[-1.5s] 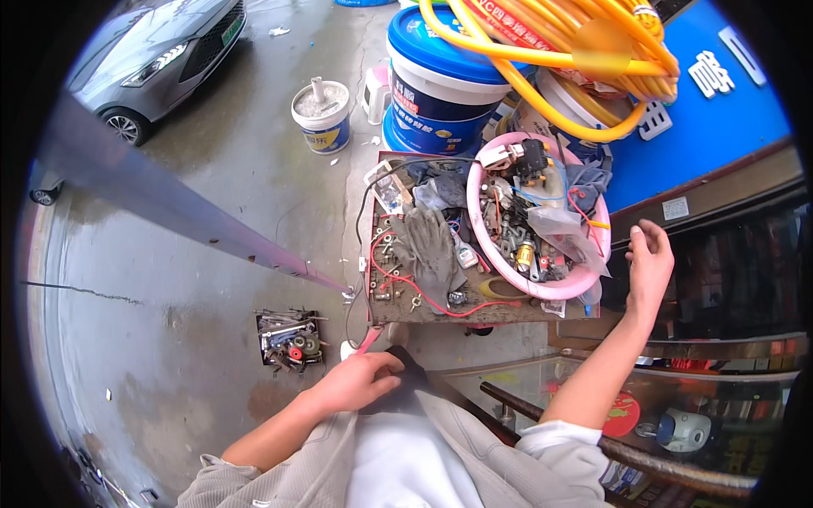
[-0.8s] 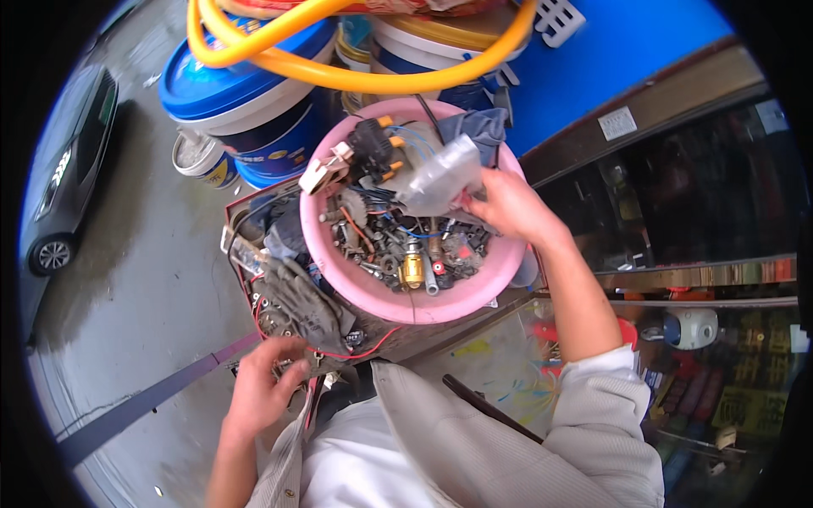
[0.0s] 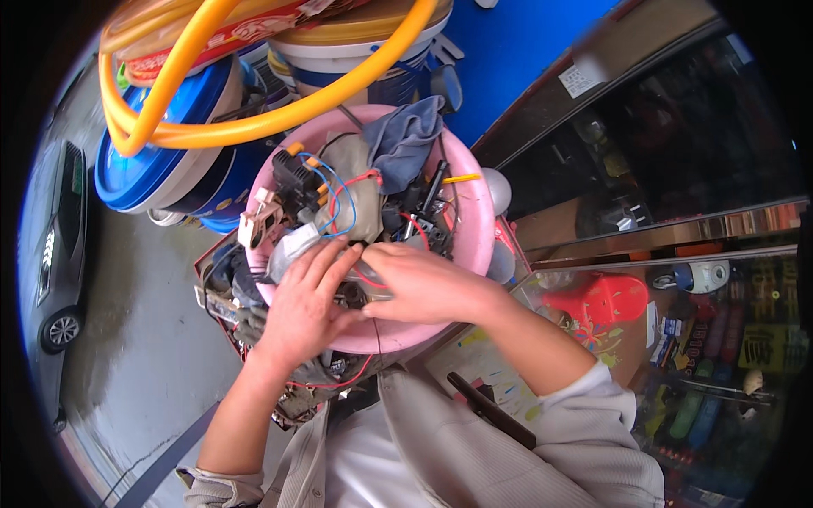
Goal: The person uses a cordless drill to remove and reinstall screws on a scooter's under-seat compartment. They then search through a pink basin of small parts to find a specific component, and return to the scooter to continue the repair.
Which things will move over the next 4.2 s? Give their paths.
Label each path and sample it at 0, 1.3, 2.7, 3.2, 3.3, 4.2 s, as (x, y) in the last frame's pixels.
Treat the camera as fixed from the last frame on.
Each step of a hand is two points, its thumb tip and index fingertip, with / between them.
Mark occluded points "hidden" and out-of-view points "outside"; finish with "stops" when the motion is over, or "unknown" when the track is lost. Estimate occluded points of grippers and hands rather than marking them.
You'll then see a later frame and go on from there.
clear plastic bag: (295, 251) (333, 291) stops
black electrical module with orange plugs and wires: (297, 180) (287, 173) stops
red wire with ring terminals: (413, 229) (322, 337) (357, 304) (362, 304) (361, 306) (360, 311)
left hand: (352, 314)/(358, 251) (389, 235)/(398, 220) (372, 221)/(387, 186) stops
right hand: (372, 288)/(367, 254) (394, 304)/(398, 294) (402, 251)/(404, 241) (428, 256)/(430, 246) (442, 223)/(443, 216) (420, 244)/(412, 230)

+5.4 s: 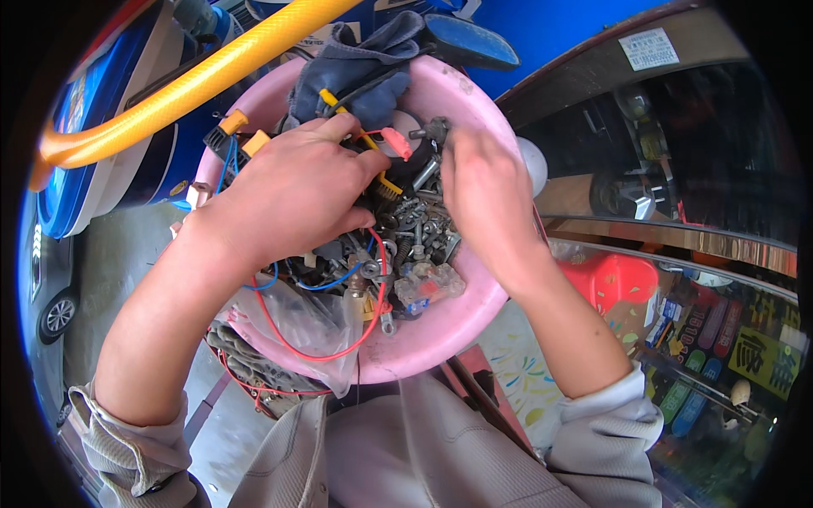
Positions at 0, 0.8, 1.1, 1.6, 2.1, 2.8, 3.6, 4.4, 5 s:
black electrical module with orange plugs and wires: (236, 140) (240, 141) (241, 136) (249, 138) (255, 135) (248, 141) (234, 140) stops
left hand: (354, 217)/(380, 162) (358, 213)/(381, 162) (361, 210)/(384, 159) (365, 212)/(379, 167) (370, 209)/(383, 164) (364, 214)/(377, 169) (351, 217)/(377, 165) stops
right hand: (458, 167)/(453, 158) (449, 248)/(444, 236) (427, 212)/(428, 210) (429, 209)/(435, 209) (428, 205)/(433, 204) (472, 214)/(452, 201) (451, 194)/(445, 192) (441, 214)/(418, 201) (442, 231)/(440, 207)

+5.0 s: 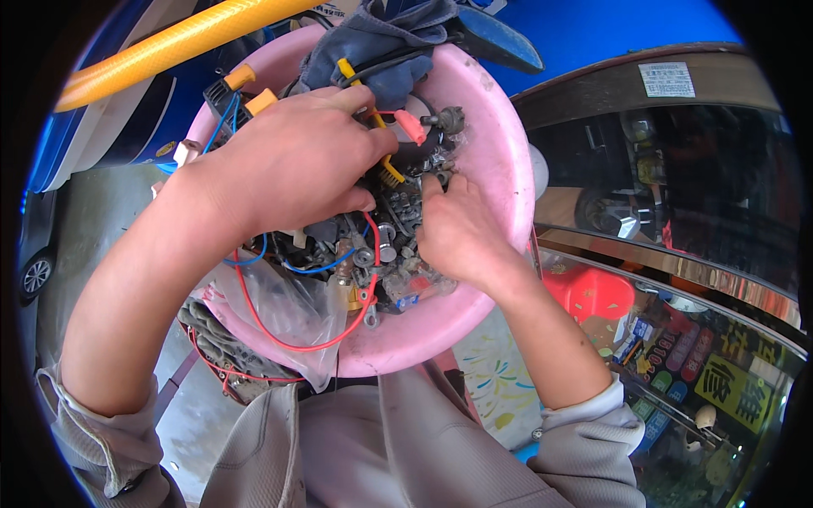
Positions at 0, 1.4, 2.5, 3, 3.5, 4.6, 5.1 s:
yellow wire brush: (375, 119) (375, 119) (375, 119) (375, 119) (375, 119) (398, 109) (390, 109)
right hand: (436, 225)/(436, 200) (452, 248)/(444, 238) (453, 197)/(450, 201) (445, 206)/(443, 209) (443, 207)/(442, 212) (449, 224)/(447, 211) (417, 241)/(396, 226)

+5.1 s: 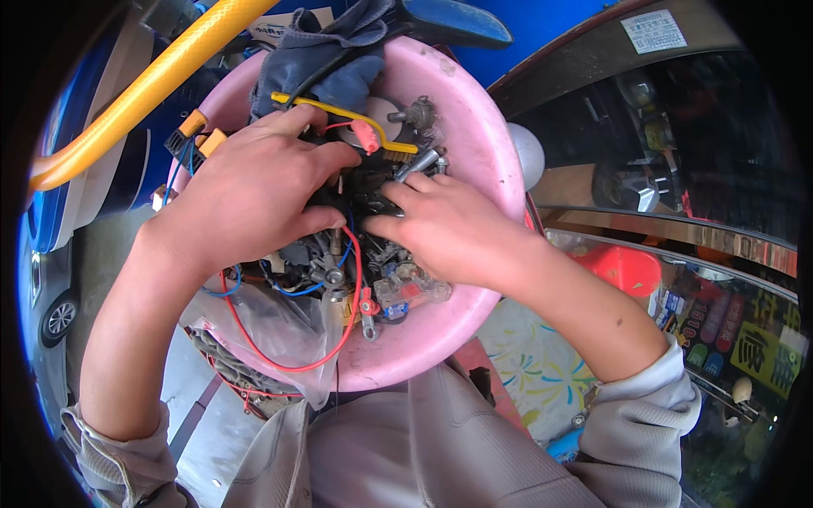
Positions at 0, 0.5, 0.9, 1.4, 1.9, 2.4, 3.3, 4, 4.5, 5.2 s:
right hand: (410, 246)/(386, 233) (442, 207)/(438, 204) (432, 166)/(420, 160) (407, 235)/(388, 227) (435, 215)/(437, 217) (444, 203)/(447, 208) (399, 242)/(398, 242) (452, 271)/(439, 268) (433, 189)/(431, 184) (450, 266)/(453, 268)

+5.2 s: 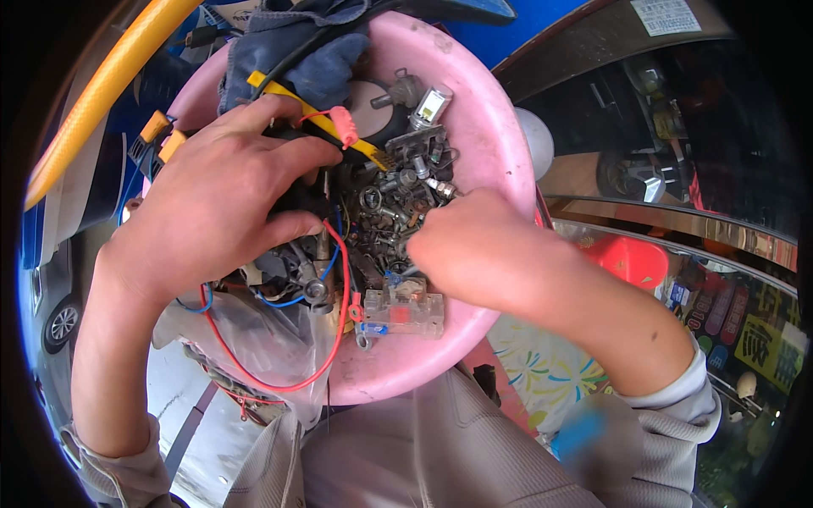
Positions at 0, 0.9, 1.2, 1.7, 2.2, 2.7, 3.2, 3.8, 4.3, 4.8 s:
clear plastic circuit breaker: (401, 312) (401, 312) (401, 312) (401, 312) (364, 150) (345, 162) (347, 167) stops
left hand: (292, 224)/(324, 151) (304, 220)/(332, 152) (295, 221)/(321, 155) (295, 219)/(323, 156) (311, 236)/(336, 90) (306, 218)/(355, 85) (301, 222)/(361, 93) (300, 224)/(359, 96) (300, 222)/(361, 95) (310, 225)/(369, 92)
right hand: (449, 266)/(453, 268) (463, 256)/(466, 258) (432, 220)/(421, 219) (418, 262)/(414, 222) (374, 174)/(362, 172) (382, 235)/(379, 227) (435, 211)/(437, 216) (406, 260)/(398, 253) (454, 201)/(453, 200) (414, 279)/(411, 268)

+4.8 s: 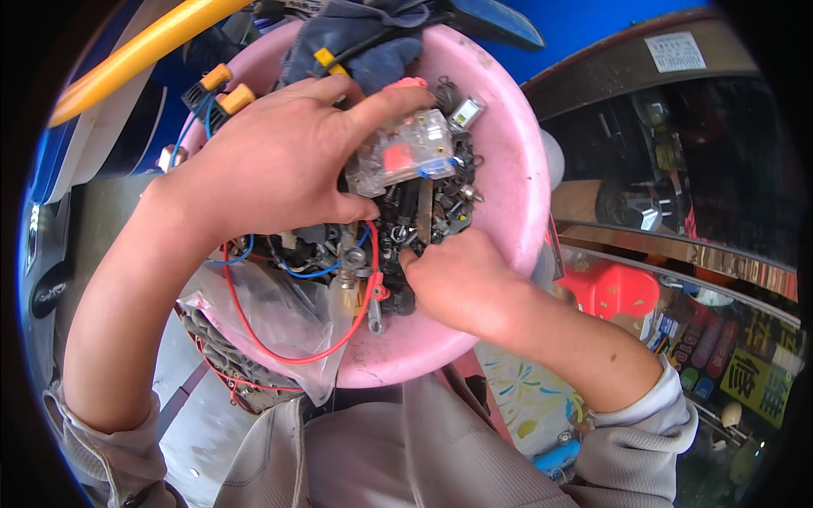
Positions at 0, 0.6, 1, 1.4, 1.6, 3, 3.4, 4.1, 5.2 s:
clear plastic bag: (273, 317) (273, 317) (273, 317) (273, 317) (273, 317) (273, 317) (273, 317) (273, 317) (238, 280)
clear plastic circuit breaker: (401, 152) (404, 153) (407, 153) (399, 151) (404, 152) (401, 143) (405, 145) (399, 170) (447, 186)
black electrical module with orange plugs and wires: (215, 99) (221, 96) (223, 93) (214, 95) (222, 94) (225, 94) (230, 98) (230, 100) (255, 115)
red wire with ring terminals: (305, 359) (308, 361) (312, 362) (302, 360) (309, 361) (306, 343) (312, 343) (310, 341) (285, 241)
left hand: (346, 204)/(423, 91) (343, 195)/(426, 92) (348, 196)/(428, 95) (336, 197)/(418, 93) (343, 197)/(422, 96) (356, 192)/(428, 84) (364, 196)/(424, 87) (352, 203)/(426, 119) (192, 362)/(167, 329)
right hand: (427, 274)/(423, 265) (449, 235)/(442, 237) (461, 232)/(463, 236) (450, 252)/(451, 253) (451, 249)/(451, 252) (418, 235)/(423, 233) (461, 227)/(448, 236) (485, 179)/(481, 155) (291, 312)/(305, 272)

